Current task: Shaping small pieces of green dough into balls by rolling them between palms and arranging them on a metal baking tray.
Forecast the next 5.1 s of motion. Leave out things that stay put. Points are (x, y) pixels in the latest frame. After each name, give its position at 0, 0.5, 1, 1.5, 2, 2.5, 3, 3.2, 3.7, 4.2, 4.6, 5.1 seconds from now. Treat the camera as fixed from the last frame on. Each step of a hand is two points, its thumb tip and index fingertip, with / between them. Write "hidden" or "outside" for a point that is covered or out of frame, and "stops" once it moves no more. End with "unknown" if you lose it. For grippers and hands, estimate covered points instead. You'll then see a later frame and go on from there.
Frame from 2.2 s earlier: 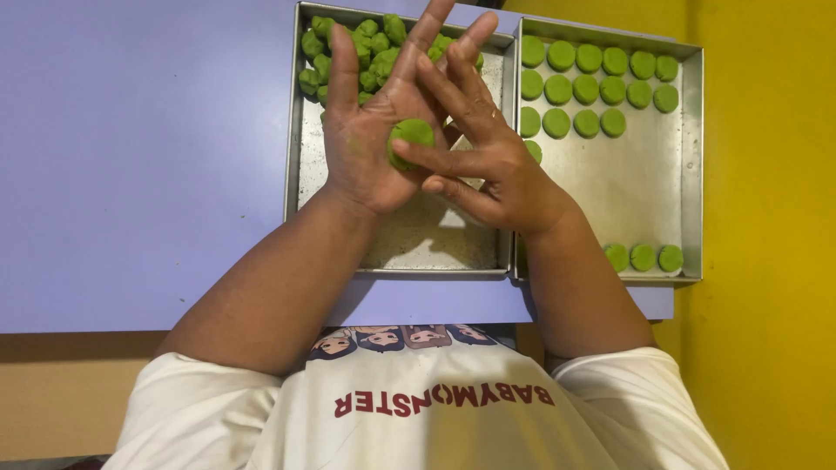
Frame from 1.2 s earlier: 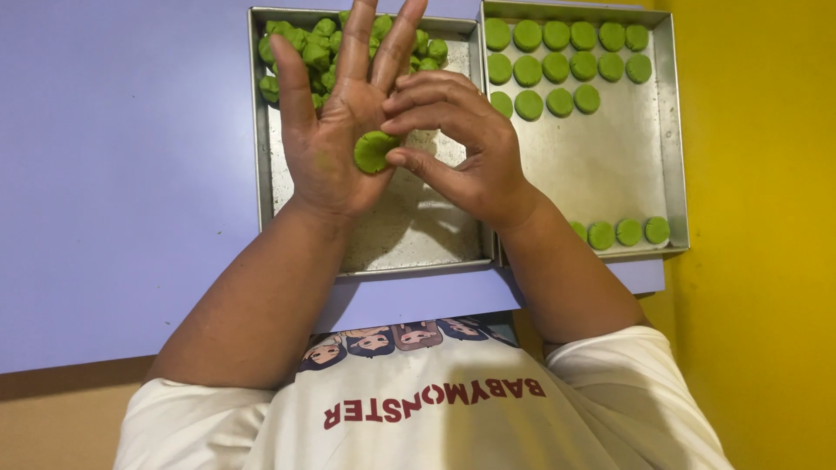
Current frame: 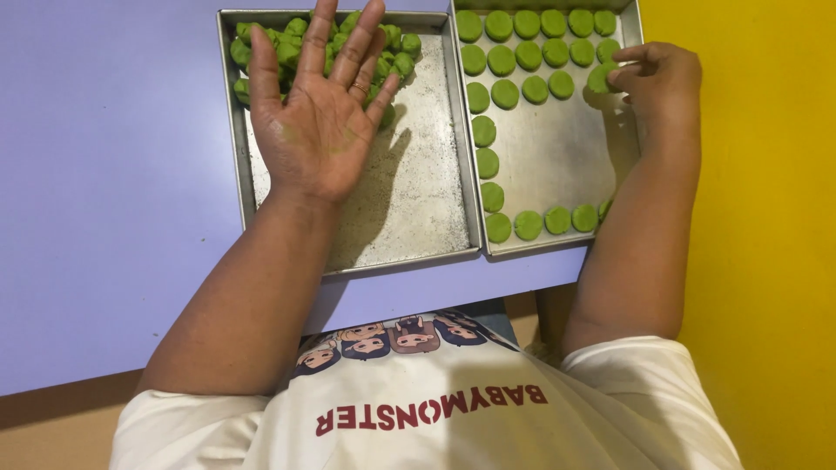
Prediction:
green dough piece: (602, 78) (588, 86) stops
green dough piece: (385, 116) (385, 116) (385, 116) (385, 116) (380, 117) (346, 127) hidden hidden hidden (350, 128) hidden hidden
left hand: (254, 38)/outside (253, 38)/outside (252, 39)/outside (244, 45)/outside (247, 47)/outside (284, 40)/(354, 6) (248, 49)/outside (262, 42)/outside (285, 40)/(380, 1) (245, 44)/outside (262, 42)/outside (233, 43)/outside
right hand: (612, 77)/(613, 59) (598, 75)/(594, 73) (573, 78)/(572, 75) (513, 66)/(503, 30) (381, 132)/(388, 109) (357, 137)/(332, 104) (363, 179)/(331, 138) (337, 214)/(302, 168) (350, 182)/(315, 135) (371, 157)/(347, 104) (371, 161)/(341, 109) (374, 167)/(352, 121)

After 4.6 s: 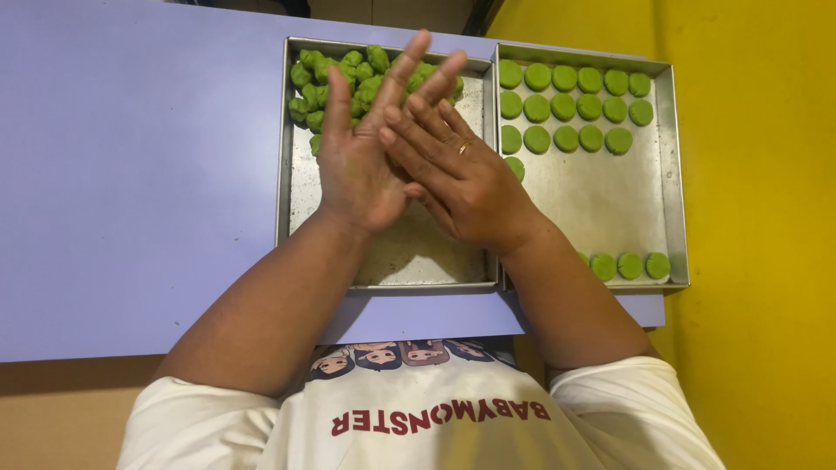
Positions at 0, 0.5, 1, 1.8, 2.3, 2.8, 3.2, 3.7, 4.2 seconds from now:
left hand: (327, 70)/(423, 36) (300, 67)/(391, 17) (298, 68)/(388, 15) (317, 69)/(411, 28) (303, 66)/(393, 20) (307, 67)/(393, 21) (306, 68)/(394, 23) (302, 69)/(391, 19) (316, 70)/(402, 27)
right hand: (406, 186)/(387, 136) (408, 192)/(396, 148) (399, 214)/(379, 177) (410, 180)/(399, 138) (406, 195)/(395, 151) (398, 224)/(377, 183) (407, 194)/(396, 152) (399, 226)/(377, 186) (387, 242)/(363, 200)

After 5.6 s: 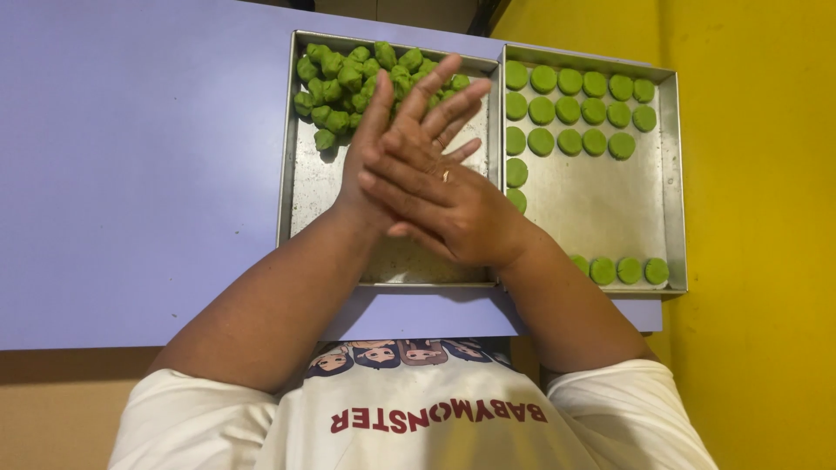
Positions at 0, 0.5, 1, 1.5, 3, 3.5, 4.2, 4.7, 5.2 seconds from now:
green dough piece: hidden hidden hidden (412, 140) hidden hidden (396, 151) (402, 146) (408, 141)
left hand: (375, 76)/(454, 56) (374, 77)/(460, 60) (374, 73)/(454, 57) (341, 66)/(431, 31) (343, 70)/(427, 35) (378, 74)/(458, 56) (320, 61)/(406, 21) (342, 64)/(424, 32) (373, 74)/(450, 50)
right hand: (386, 227)/(367, 181) (392, 205)/(384, 153) (410, 178)/(403, 130) (420, 169)/(415, 121) (390, 237)/(369, 189) (387, 224)/(371, 174) (410, 202)/(399, 158) (400, 230)/(381, 185) (387, 220)/(368, 172)

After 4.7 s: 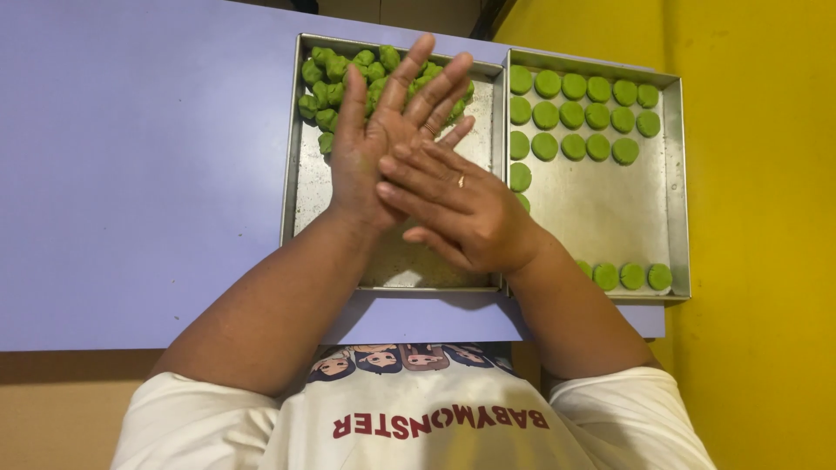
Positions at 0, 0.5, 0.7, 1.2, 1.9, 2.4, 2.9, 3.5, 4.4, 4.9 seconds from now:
green dough piece: (405, 150) (412, 145) (414, 143) (401, 162) (400, 170) (401, 173) (400, 166) (405, 168) (402, 168) (402, 174)
left hand: (346, 69)/(429, 37) (377, 78)/(455, 54) (349, 69)/(428, 35) (348, 67)/(434, 37) (339, 63)/(444, 29) (339, 66)/(449, 30) (334, 63)/(441, 29) (338, 68)/(441, 35) (334, 66)/(440, 32) (335, 68)/(449, 33)
right hand: (403, 234)/(384, 189) (390, 224)/(371, 176) (420, 171)/(418, 123) (416, 196)/(400, 149) (408, 204)/(388, 170) (417, 194)/(394, 160) (420, 211)/(393, 180) (426, 205)/(398, 176) (406, 213)/(381, 187) (415, 202)/(391, 172)

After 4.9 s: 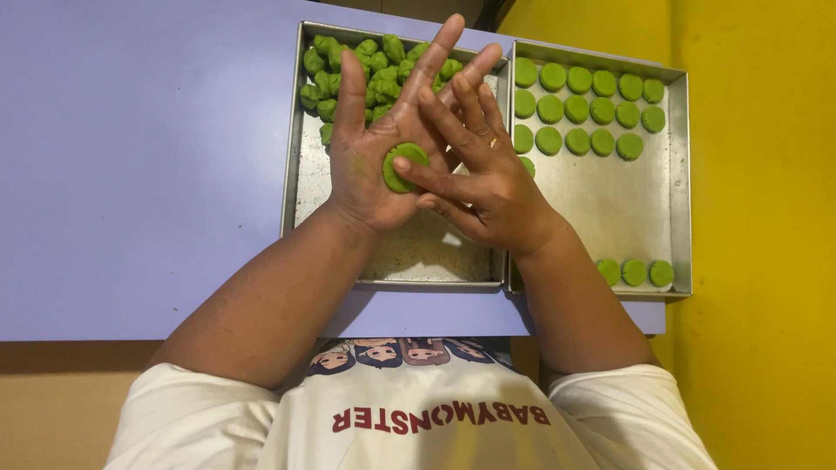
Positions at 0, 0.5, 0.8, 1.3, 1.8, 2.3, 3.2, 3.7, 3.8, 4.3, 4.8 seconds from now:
green dough piece: (406, 167) (407, 167) (416, 172) (425, 186) (421, 195) (640, 115) (661, 151) stops
left hand: (340, 57)/(457, 23) (339, 57)/(457, 22) (345, 68)/(456, 20) (362, 81)/(459, 23) (364, 78)/(461, 23) (340, 61)/(423, 20) (329, 56)/(395, 19) (328, 58)/(391, 22) (326, 60)/(385, 23) (313, 67)/(337, 22) (312, 67)/(336, 20)
right hand: (419, 196)/(396, 165) (425, 190)/(405, 159) (443, 173)/(439, 128) (431, 181)/(436, 167) (435, 193)/(425, 182) (609, 100)/(626, 78) (676, 141)/(659, 139) (686, 137)/(662, 126) (701, 132)/(667, 115) (504, 88)/(479, 72) (480, 97)/(476, 72)

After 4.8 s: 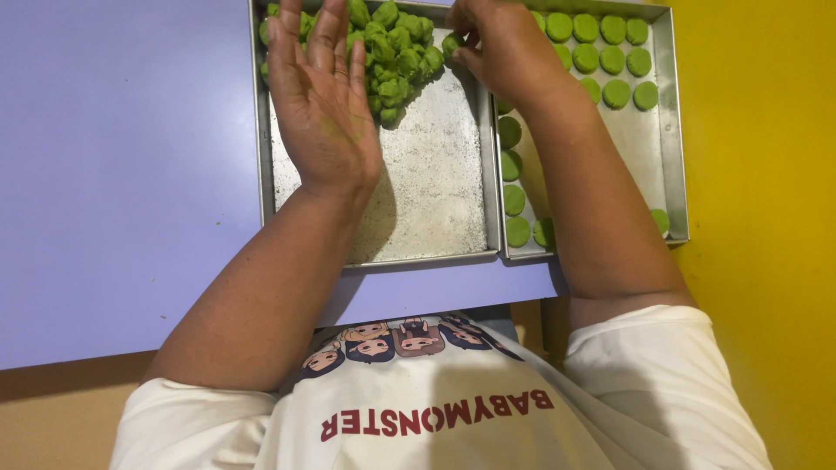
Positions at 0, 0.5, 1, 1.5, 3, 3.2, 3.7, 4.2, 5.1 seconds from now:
green dough piece: (453, 47) (377, 110) (379, 117) hidden hidden hidden (358, 141) hidden hidden
left hand: (272, 39)/outside (305, 29)/outside (261, 30)/outside (266, 25)/outside (330, 30)/outside (257, 22)/outside (273, 28)/outside (309, 23)/outside (338, 34)/outside
right hand: (458, 57)/(451, 30) (386, 129)/(364, 77) (392, 161)/(378, 103) (371, 215)/(348, 170) (384, 160)/(379, 100) (381, 200)/(369, 149) (370, 232)/(350, 180) (365, 228)/(341, 175) (366, 212)/(347, 160)

